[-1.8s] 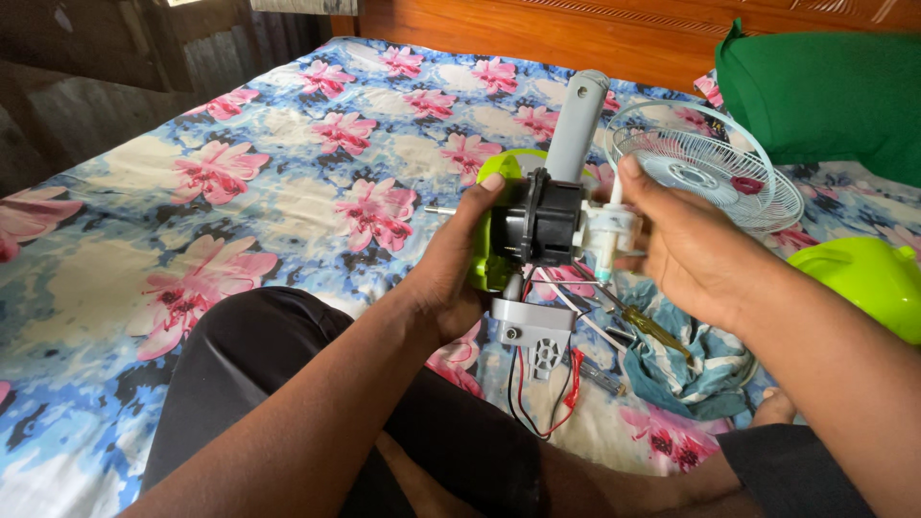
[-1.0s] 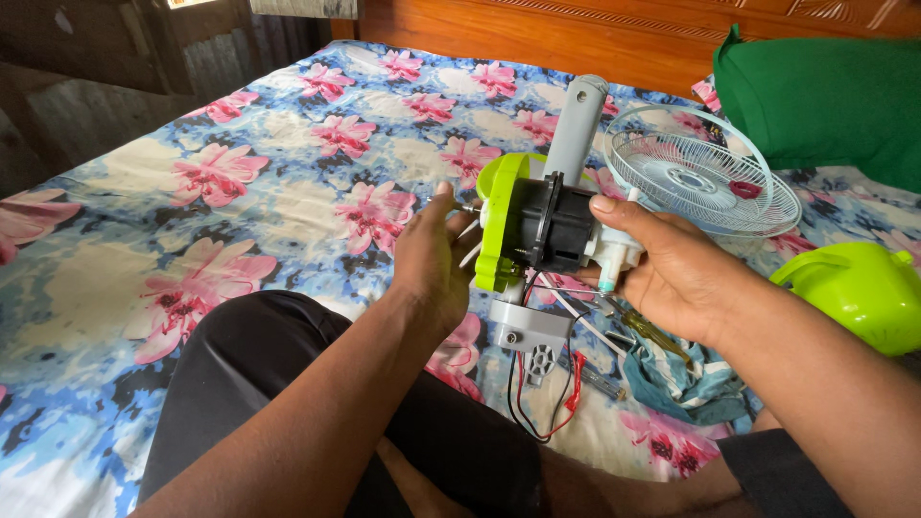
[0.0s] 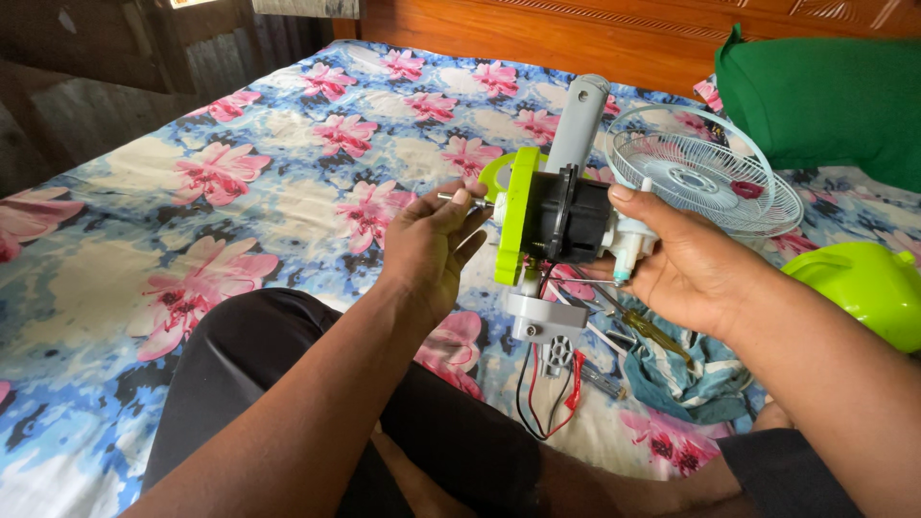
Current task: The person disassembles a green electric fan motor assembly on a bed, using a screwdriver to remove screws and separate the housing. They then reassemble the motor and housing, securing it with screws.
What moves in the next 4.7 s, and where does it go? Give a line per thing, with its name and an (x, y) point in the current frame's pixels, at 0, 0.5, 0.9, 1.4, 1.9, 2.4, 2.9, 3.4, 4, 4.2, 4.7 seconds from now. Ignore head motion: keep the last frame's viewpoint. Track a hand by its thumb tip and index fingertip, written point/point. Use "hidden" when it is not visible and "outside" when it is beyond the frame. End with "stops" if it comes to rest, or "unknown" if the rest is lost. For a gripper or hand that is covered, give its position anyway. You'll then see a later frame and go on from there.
black fan motor assembly with green plate: (567, 217) (562, 220) (571, 215) (572, 215) (578, 209) (567, 201) (532, 218) (541, 219) (523, 228) (526, 222) (542, 218)
left hand: (464, 187)/(466, 188) (458, 187)/(443, 217) (458, 200)/(462, 180) (461, 191)/(463, 184) (461, 184)/(457, 177) (465, 173)/(469, 181) (475, 169)/(524, 190) (488, 173)/(536, 197) (463, 185)/(522, 208) (468, 174)/(524, 192) (489, 171)/(539, 194)
right hand: (618, 195)/(604, 196) (616, 195)/(600, 197) (625, 186)/(608, 189) (625, 188)/(609, 189) (631, 179)/(615, 185) (627, 173)/(603, 180) (617, 177)/(596, 195) (632, 174)/(602, 184) (635, 159)/(594, 162) (638, 166)/(609, 160) (638, 177)/(614, 182)

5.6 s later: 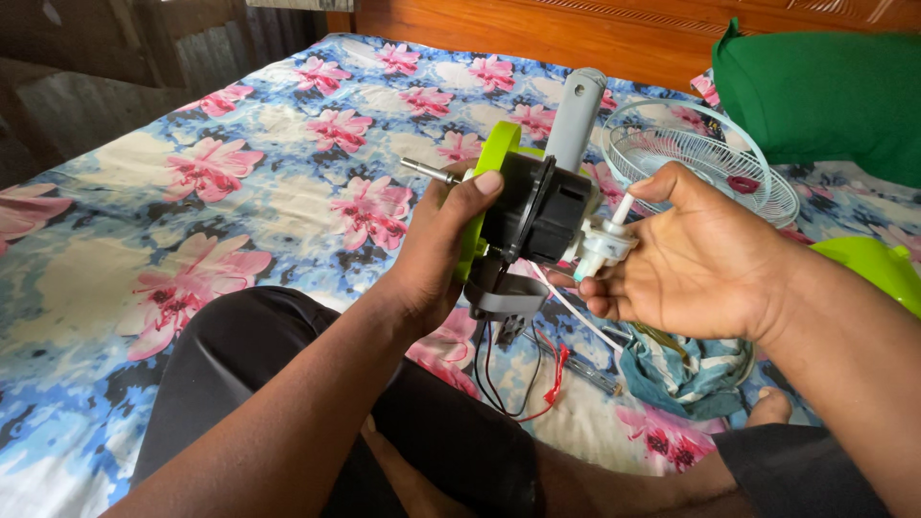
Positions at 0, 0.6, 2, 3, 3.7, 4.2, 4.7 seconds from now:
black fan motor assembly with green plate: (535, 210) (530, 213) (527, 228) (477, 192) (488, 193) (480, 192) (472, 192)
left hand: (492, 176)/(513, 192) (481, 174)/(508, 195) (485, 184)/(524, 198) (404, 160)/(479, 173) (420, 161)/(484, 173) (410, 162)/(474, 162) (405, 169)/(467, 161)
right hand: (634, 183)/(578, 234) (612, 193)/(598, 200) (610, 206)/(606, 199) (594, 231)/(573, 234) (585, 227)/(573, 235) (503, 284)/(490, 289) (492, 286)/(488, 286)

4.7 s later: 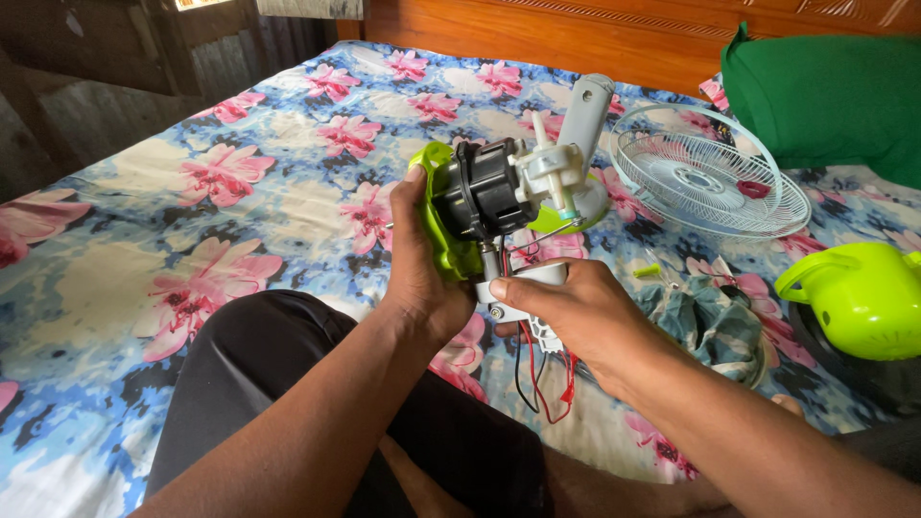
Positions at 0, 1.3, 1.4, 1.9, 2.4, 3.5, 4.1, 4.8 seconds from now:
black fan motor assembly with green plate: (479, 193) (481, 200) (482, 197) (480, 193) (482, 199) (485, 205) (486, 198) (499, 194)
left hand: (414, 169)/(475, 162) (413, 178)/(473, 177) (413, 179)/(473, 176) (410, 173)/(479, 161) (415, 180)/(474, 177) (423, 182)/(481, 182) (415, 183)/(480, 177) (429, 170)/(487, 168)
right hand: (499, 286)/(495, 285) (505, 277)/(505, 286) (506, 273)/(504, 281) (509, 271)/(507, 278) (501, 283)/(515, 290) (497, 297)/(521, 314) (572, 218)/(564, 223) (600, 194)/(578, 195)

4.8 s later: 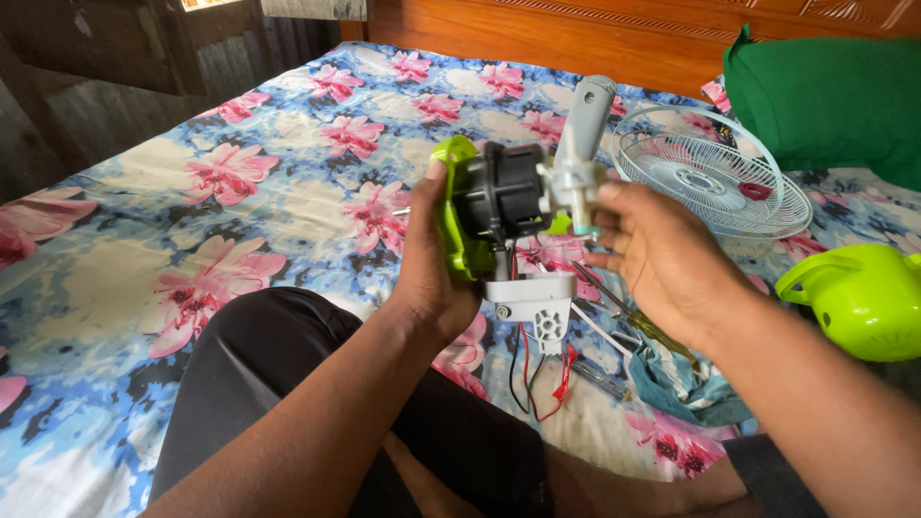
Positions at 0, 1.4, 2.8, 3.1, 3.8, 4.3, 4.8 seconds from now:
black fan motor assembly with green plate: (502, 193) (543, 223) (588, 191) (586, 195) (581, 199) (563, 203) (582, 178)
left hand: (433, 168)/(491, 167) (453, 179)/(479, 188) (525, 224)/(564, 250) (552, 233)/(567, 260) (531, 238)/(571, 261) (534, 246)/(563, 270) (530, 245)/(576, 266)
right hand: (604, 193)/(581, 194) (579, 228)/(560, 219) (635, 180)/(623, 183) (632, 184)/(622, 187) (629, 181)/(613, 186) (626, 167)/(604, 192) (656, 152)/(610, 165)

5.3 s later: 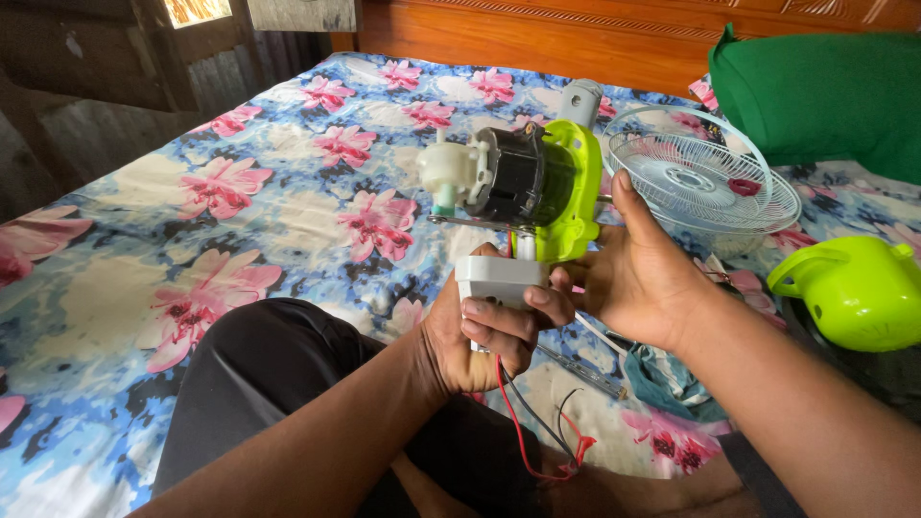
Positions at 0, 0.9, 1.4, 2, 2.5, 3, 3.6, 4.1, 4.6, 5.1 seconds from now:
black fan motor assembly with green plate: (521, 178) (587, 152) (590, 154) (617, 157) (831, 93) (669, 167) (568, 244) (512, 243) (481, 240) (461, 228)
green plastic motor cover with handle: (855, 294) (855, 294) (855, 294) (855, 294) (855, 294) (855, 294) (855, 294) (855, 294) (851, 287) (700, 192)
left hand: (503, 254)/(548, 278) (498, 222)/(555, 257) (489, 210)/(515, 224) (574, 282)/(573, 279) (466, 238)/(453, 236) (480, 212)/(499, 230) (502, 217)/(567, 266) (451, 226)/(520, 228) (424, 227)/(491, 223) (408, 218)/(466, 209)
right hand: (624, 169)/(555, 209) (627, 161)/(632, 133) (626, 164)/(653, 134) (695, 140)/(648, 126) outside/(838, 52) (776, 127)/(621, 130) (560, 349)/(549, 266) (630, 237)/(628, 252) (806, 246)/(792, 264) (753, 155)/(742, 171)

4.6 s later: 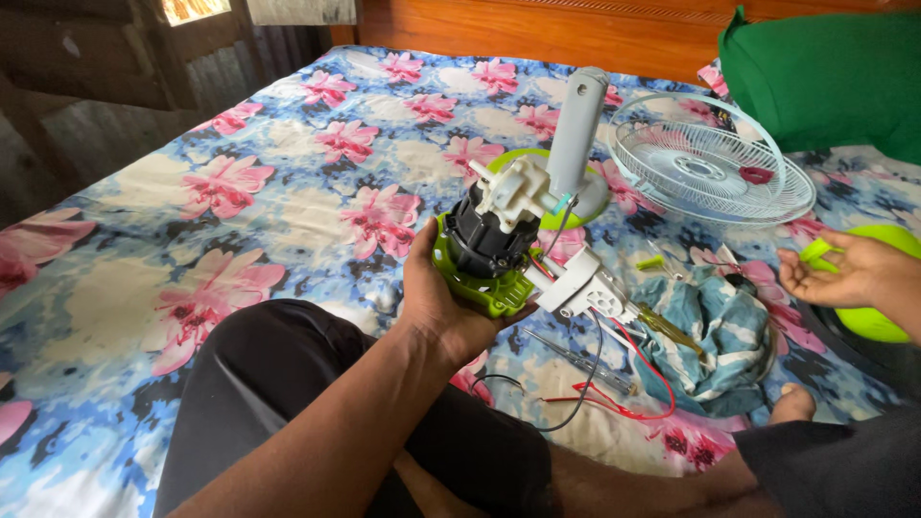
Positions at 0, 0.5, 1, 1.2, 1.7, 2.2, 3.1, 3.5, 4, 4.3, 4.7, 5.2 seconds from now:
black fan motor assembly with green plate: (491, 235) (470, 222) (455, 219) (446, 215) (452, 218) (448, 218) (485, 264) (557, 325) (555, 328) (551, 330) (533, 273) (544, 304)
green plastic motor cover with handle: (875, 281) (719, 183) (635, 289) (627, 283) (594, 294) (621, 270) (551, 221) (510, 270) (491, 288) (492, 299) hidden hidden
left hand: (432, 222)/(500, 217) (415, 213)/(474, 203) (404, 212)/(471, 196) (392, 220)/(467, 201) (393, 218)/(467, 202) (384, 215)/(455, 201) (438, 219)/(504, 236) (450, 228)/(500, 242) (442, 228)/(500, 236) (431, 221)/(498, 231) (410, 210)/(485, 201) (431, 204)/(495, 195)
right hand: (824, 238)/(810, 256) (772, 143)/(760, 161) (658, 204)/(637, 207) (645, 221)/(635, 210) (624, 252)/(621, 247) (646, 222)/(622, 226) (601, 186)/(602, 98) (578, 211)/(578, 149) (551, 221)/(569, 148) (540, 232)/(554, 155) (578, 219)/(558, 223) (562, 221)/(540, 225)

